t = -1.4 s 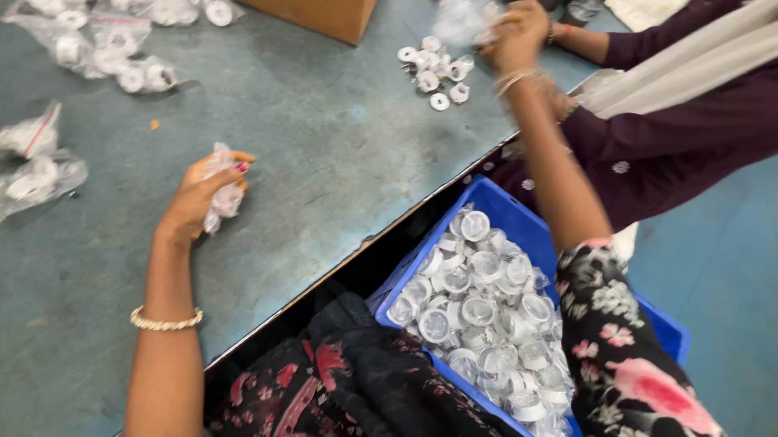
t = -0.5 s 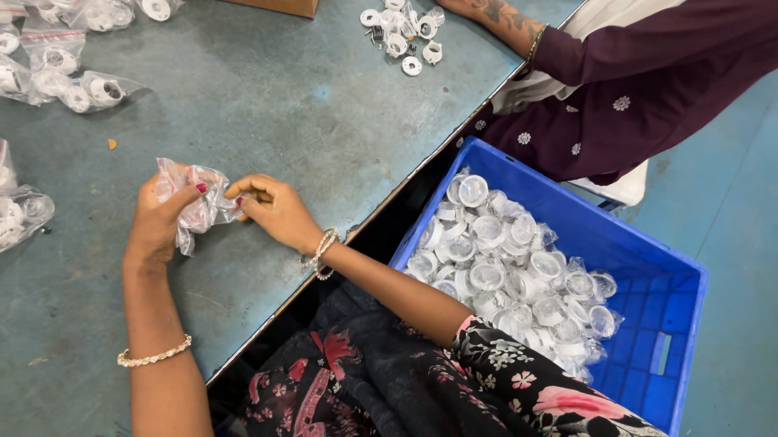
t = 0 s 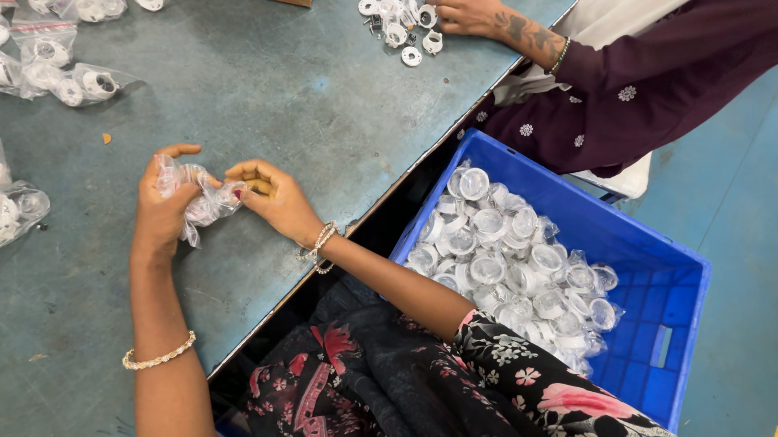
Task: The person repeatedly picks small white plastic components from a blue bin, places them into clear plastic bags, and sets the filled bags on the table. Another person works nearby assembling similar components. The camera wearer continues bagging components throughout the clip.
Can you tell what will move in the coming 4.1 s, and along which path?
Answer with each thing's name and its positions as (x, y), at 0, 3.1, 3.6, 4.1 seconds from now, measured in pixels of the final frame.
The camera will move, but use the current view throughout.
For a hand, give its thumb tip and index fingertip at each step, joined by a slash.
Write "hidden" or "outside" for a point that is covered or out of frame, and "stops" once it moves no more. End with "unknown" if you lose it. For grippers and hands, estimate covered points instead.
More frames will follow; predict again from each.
bunch of crumpled empty plastic bags: (188, 200) hidden hidden (93, 116)
right hand: (241, 194)/(231, 174) (639, 324)/(636, 335) (616, 327)/(617, 336) (471, 169)/(466, 173)

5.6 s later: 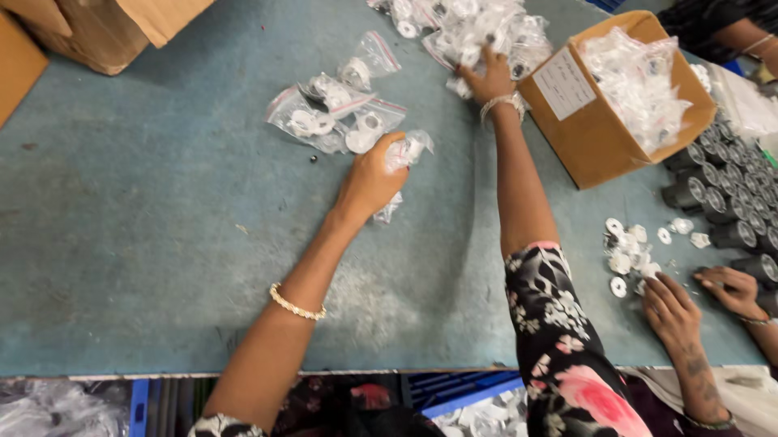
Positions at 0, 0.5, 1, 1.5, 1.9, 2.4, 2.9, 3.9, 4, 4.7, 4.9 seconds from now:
bunch of crumpled empty plastic bags: (401, 164) (405, 178) (399, 290) outside outside outside outside (358, 152) (356, 159) (353, 172) (353, 176)
clear zip bag of white parts: hidden hidden hidden outside outside outside outside (370, 143) (370, 142) (365, 146) (365, 149)
clear zip bag of white parts: hidden (455, 203) (458, 242) stops
clear zip bag of white parts: hidden (511, 208) (510, 239) stops
clump of zip bags with white parts: (468, 67) (462, 164) (453, 190) stops
left hand: (405, 163)/(401, 130) (407, 175)/(405, 156) (412, 204)/(415, 188) outside outside outside outside (372, 158)/(369, 137) (375, 161)/(370, 131) (370, 179)/(372, 149) (373, 182)/(378, 147)
right hand: (455, 71)/(478, 50) (446, 199)/(463, 175) (454, 396)/(462, 379) outside/(452, 434) outside outside outside (371, 168)/(368, 190) (373, 170)/(370, 193) (378, 186)/(370, 206) (376, 184)/(370, 209)

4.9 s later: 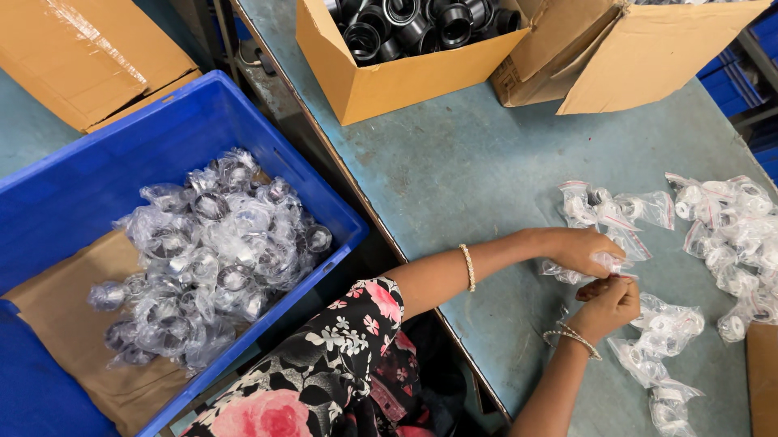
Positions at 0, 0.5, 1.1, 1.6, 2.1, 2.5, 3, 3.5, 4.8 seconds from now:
bunch of crumpled empty plastic bags: (590, 262) (595, 262) (597, 248) (597, 246) (600, 251) (601, 253) (602, 245) (605, 238) (606, 226)
left hand: (604, 275)/(623, 260) (612, 274)/(627, 257) (610, 256)/(629, 234) (606, 255)/(626, 229) (605, 260)/(623, 244) (604, 262)/(624, 247) (603, 252)/(630, 232) (604, 246)/(630, 225) (606, 236)/(617, 218)
right hand: (623, 275)/(604, 285) (626, 272)/(603, 285) (610, 270)/(591, 285) (609, 272)/(592, 285) (616, 272)/(595, 287) (609, 269)/(592, 287) stops

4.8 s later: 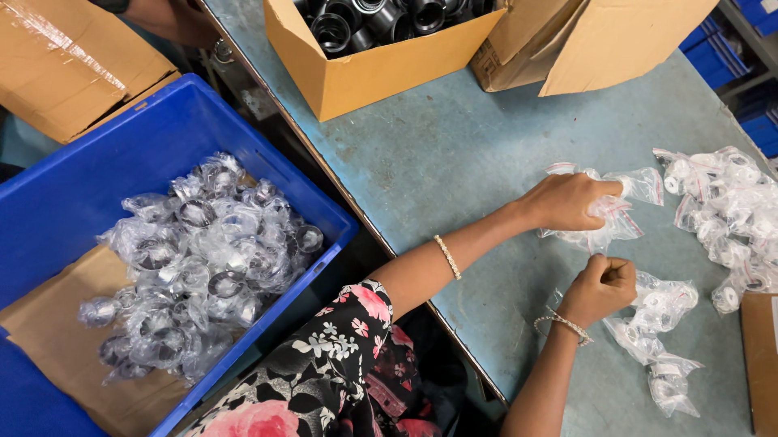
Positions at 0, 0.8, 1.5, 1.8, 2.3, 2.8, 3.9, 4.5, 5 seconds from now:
bunch of crumpled empty plastic bags: (596, 210) (588, 205) (559, 193) (558, 202) (566, 202) (560, 216) (561, 333) (530, 282) (585, 289)
clear zip bag of white parts: (608, 231) (590, 244) (635, 246) (751, 379) outside outside (596, 343) hidden hidden
clear zip bag of white parts: (635, 339) (635, 339) (635, 339) (635, 339) (635, 339) (635, 339) (635, 339) (628, 314) (609, 316)
left hand: (597, 220)/(607, 201) (611, 219)/(615, 207) (584, 187)/(588, 194) (585, 200)/(584, 198) (597, 198)/(596, 194) (590, 215)/(589, 213) (591, 325)/(596, 316) (559, 279)/(566, 267) (608, 293)/(607, 279)
right hand: (602, 257)/(594, 271) (623, 245)/(599, 214) (653, 269)/(634, 261) outside/(752, 407) outside outside (607, 349)/(605, 341) (641, 309)/(648, 309) (625, 318)/(632, 313)

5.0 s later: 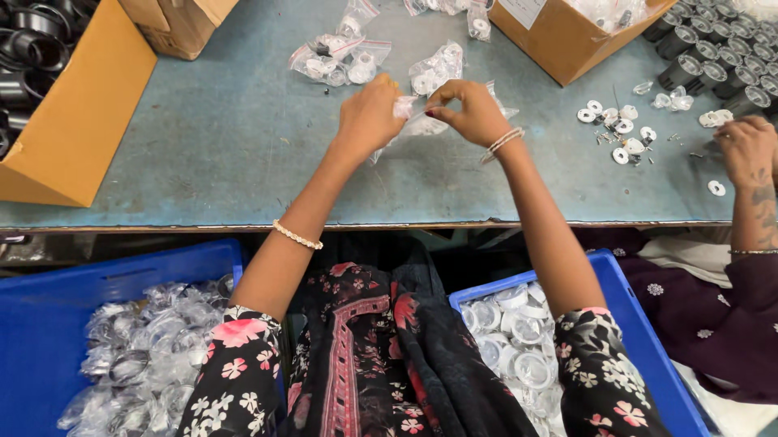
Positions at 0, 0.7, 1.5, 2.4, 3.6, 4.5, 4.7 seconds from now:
bunch of crumpled empty plastic bags: (393, 121) (405, 162) (458, 117) (402, 173) (398, 174) (388, 163) (389, 164)
clear zip bag of white parts: (422, 121) (425, 140) (475, 125) (606, 138) (615, 82) hidden hidden
clear zip bag of white parts: (505, 103) (505, 103) (505, 103) (505, 103) (505, 103) (472, 110) (446, 141)
left hand: (405, 108)/(396, 99) (425, 143)/(426, 148) (476, 109)/(465, 96) (413, 151)/(415, 157) (413, 147)/(409, 155) (389, 152)/(388, 121) (400, 144)/(405, 129)
right hand: (430, 112)/(431, 104) (437, 138)/(433, 146) (506, 143)/(488, 132) (617, 143)/(623, 140) (659, 80)/(654, 73) (472, 120)/(474, 100) (446, 152)/(444, 128)

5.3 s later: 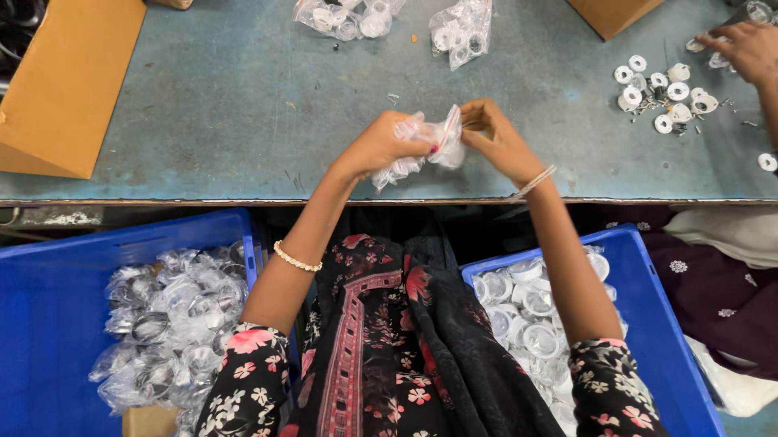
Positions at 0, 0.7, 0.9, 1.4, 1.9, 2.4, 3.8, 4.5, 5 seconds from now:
bunch of crumpled empty plastic bags: (404, 152) (403, 156) (400, 154) (397, 149) (414, 153) (418, 143) (404, 133) (412, 132) (412, 95)
clear zip bag of white parts: (446, 140) (426, 131) (421, 132) (419, 133) (435, 135) (448, 132) (685, 84) (732, 28) (431, 76)
left hand: (431, 150)/(434, 144) (428, 140)/(430, 141) (426, 135)/(425, 133) (418, 133)/(419, 136) (438, 136)/(427, 131) (441, 130)/(426, 124) (410, 114)/(412, 106) (425, 110)/(423, 106) (427, 65)/(421, 59)
right hand: (465, 136)/(460, 118) (443, 132)/(434, 141) (433, 140)/(433, 140) (435, 143)/(432, 146) (438, 148)/(446, 151) (465, 133)/(477, 142) (723, 65)/(727, 51) outside (442, 59)/(433, 54)

